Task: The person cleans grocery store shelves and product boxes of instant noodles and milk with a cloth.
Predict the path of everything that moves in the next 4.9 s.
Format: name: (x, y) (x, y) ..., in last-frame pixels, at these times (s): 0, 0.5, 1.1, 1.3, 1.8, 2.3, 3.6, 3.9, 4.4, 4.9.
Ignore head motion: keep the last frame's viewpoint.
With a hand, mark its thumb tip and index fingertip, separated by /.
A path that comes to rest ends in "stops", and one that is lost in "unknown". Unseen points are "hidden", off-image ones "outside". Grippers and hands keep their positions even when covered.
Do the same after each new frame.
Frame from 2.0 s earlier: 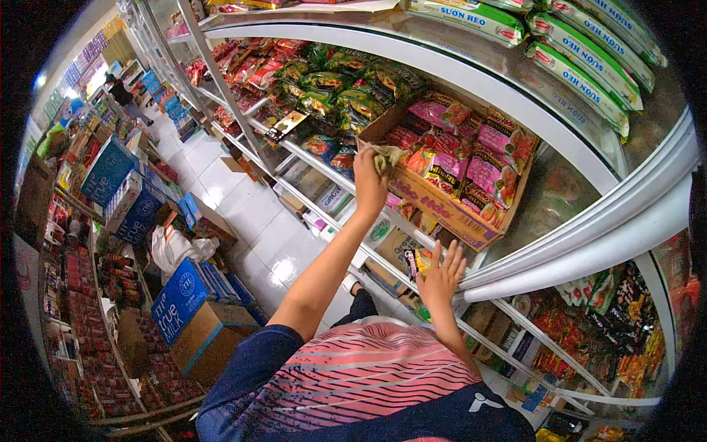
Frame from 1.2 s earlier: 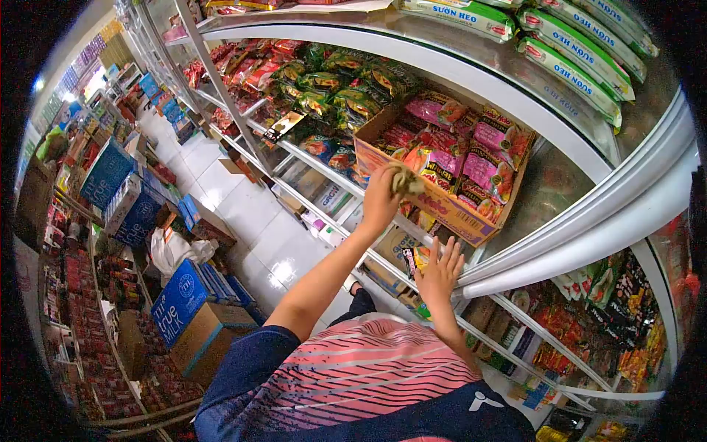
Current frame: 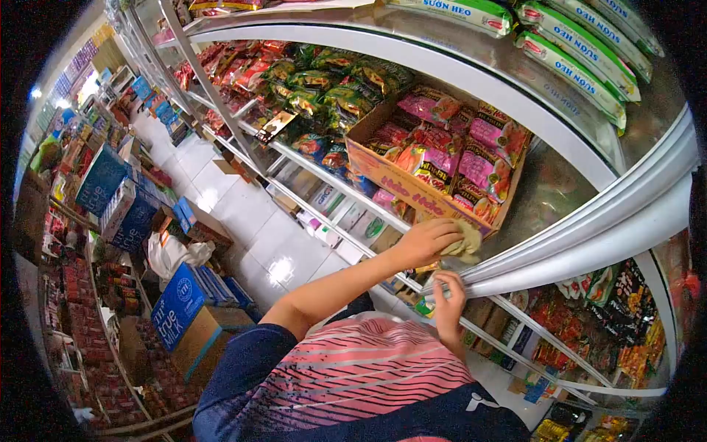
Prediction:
olive green cleaning cloth: (464, 239) (436, 234) (402, 207) (446, 238) (442, 240) (440, 275) (460, 343) (504, 328) (518, 296) (520, 292)
left hand: (446, 251)/(461, 234) (419, 246)/(430, 225) (401, 218)/(396, 208) (430, 248)/(431, 226) (440, 243)/(436, 224) (393, 209)/(388, 201) unknown
right hand: (436, 282)/(436, 279) (435, 294)/(435, 278) (416, 287)/(430, 266) (421, 291)/(430, 271) (422, 287)/(430, 277) (432, 278)/(436, 270) (458, 346)/(476, 332) (502, 333)/(517, 319) (513, 302)/(521, 286) (515, 295)/(519, 281)

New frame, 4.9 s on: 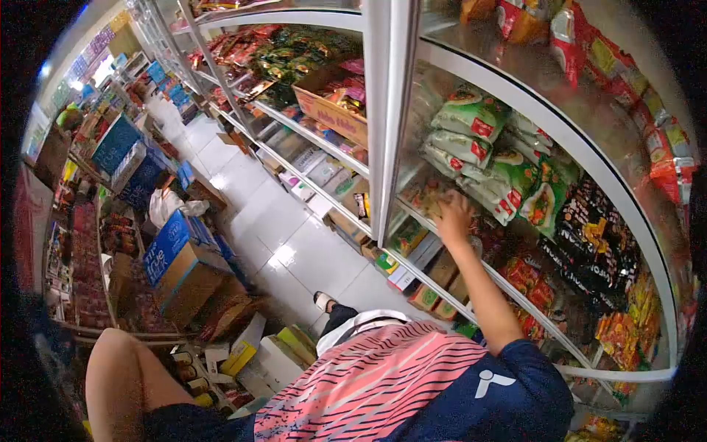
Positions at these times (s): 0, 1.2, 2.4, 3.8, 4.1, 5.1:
olive green cleaning cloth: (440, 206) (432, 207) (436, 239) hidden hidden (77, 122)
right hand: (435, 210)/(435, 193) (431, 217)/(432, 206) (443, 233)/(443, 231) unknown

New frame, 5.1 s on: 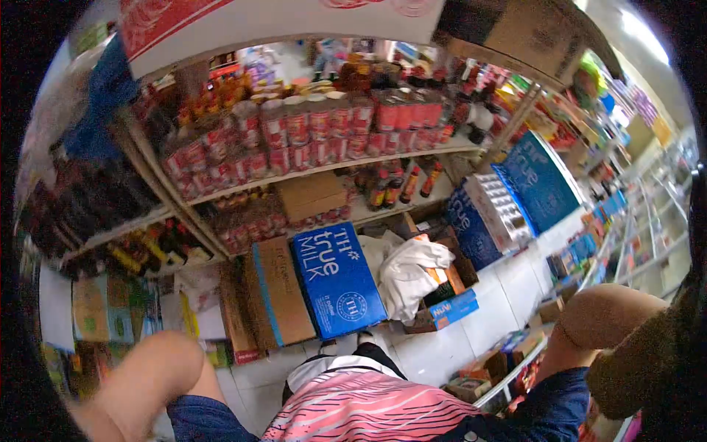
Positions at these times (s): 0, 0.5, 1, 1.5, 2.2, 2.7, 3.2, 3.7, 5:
olive green cleaning cloth: (632, 373) (583, 224) (361, 274) (344, 328) (328, 303) (330, 322) (343, 260) (344, 267) (306, 269)

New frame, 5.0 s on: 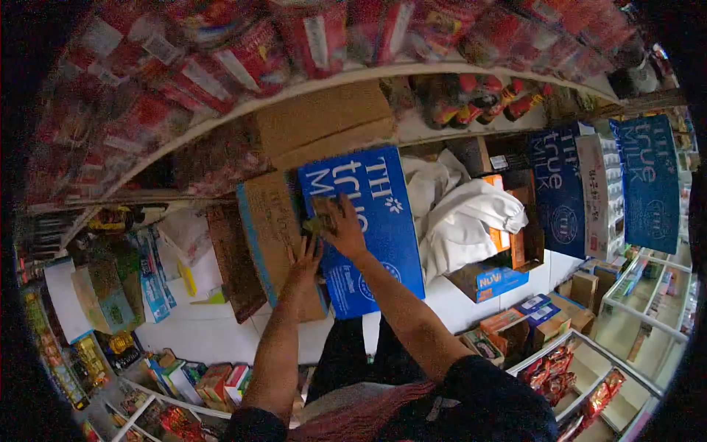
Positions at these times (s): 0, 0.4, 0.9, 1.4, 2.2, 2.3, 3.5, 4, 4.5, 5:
olive green cleaning cloth: (320, 217) (328, 216) (395, 198) (343, 198) (364, 234) (345, 245) (400, 282) (357, 309) (341, 307) (444, 363)
left hand: (325, 282)/(321, 243) (326, 256)/(305, 232) (428, 209)/(425, 190) (363, 202)/(360, 188) (383, 243)/(383, 225) (363, 249)/(358, 231) (417, 293)/(424, 283) (358, 320)/(365, 306) (333, 307)/(330, 295) (442, 376)/(448, 363)
right hand: (323, 227)/(329, 199) (419, 256)/(425, 247) (426, 261)/(422, 269) (425, 261)/(422, 268) (426, 260)/(421, 268) (425, 260)/(421, 268) (442, 266)/(424, 260) (426, 263)/(422, 264) (406, 319)/(411, 312) (457, 377)/(448, 360)

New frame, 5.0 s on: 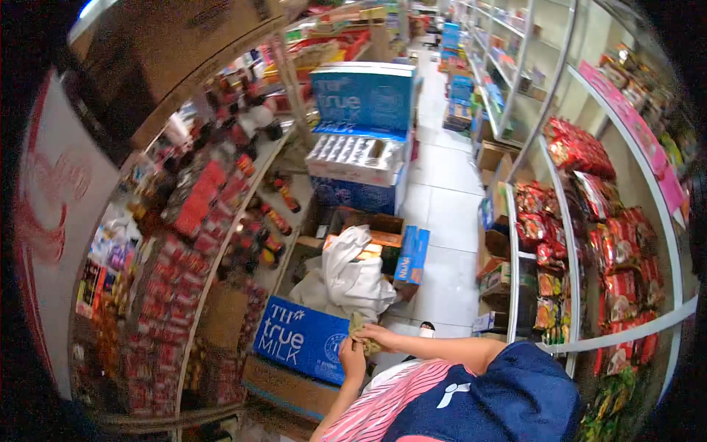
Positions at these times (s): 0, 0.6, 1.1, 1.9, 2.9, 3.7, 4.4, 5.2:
olive green cleaning cloth: (362, 335) (485, 251) (534, 229) (579, 96) (600, 83) (582, 66) (635, 120) (651, 140)
left hand: (360, 340)/(356, 333) (489, 266)/(479, 241) (531, 240)/(532, 226) (580, 94)/(575, 85) (604, 87)/(602, 73) (584, 65)/(580, 58) (635, 137)/(641, 121) (651, 154)/(658, 149)
right hand: (356, 331)/(351, 331) (488, 248)/(481, 243) (535, 236)/(541, 222) (618, 171)/(626, 165) (686, 194)/(682, 191) (689, 208)/(688, 206) stops

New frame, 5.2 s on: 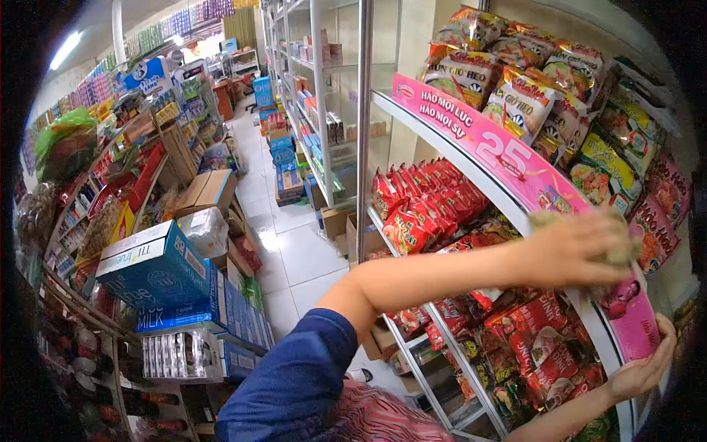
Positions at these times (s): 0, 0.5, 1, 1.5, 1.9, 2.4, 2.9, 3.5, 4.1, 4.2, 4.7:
olive green cleaning cloth: (597, 238) (404, 84) (561, 183) (625, 296) (468, 106) (595, 257) (474, 120) (617, 259) (508, 136) (462, 90) (620, 290)
left hand: (596, 275)/(618, 270) (412, 88)/(405, 67) (562, 206)/(578, 164) (610, 309)/(639, 318) (484, 123)/(474, 90) (593, 269)/(619, 241) (487, 129)/(477, 101) (610, 279)/(638, 267) (517, 149)/(523, 117) (476, 112)/(474, 89) (598, 301)/(637, 292)
right hand: (666, 345)/(663, 321) (662, 332)/(659, 319) (664, 322)/(659, 319) (664, 323)/(660, 318) (643, 354)/(653, 355) outside outside unknown

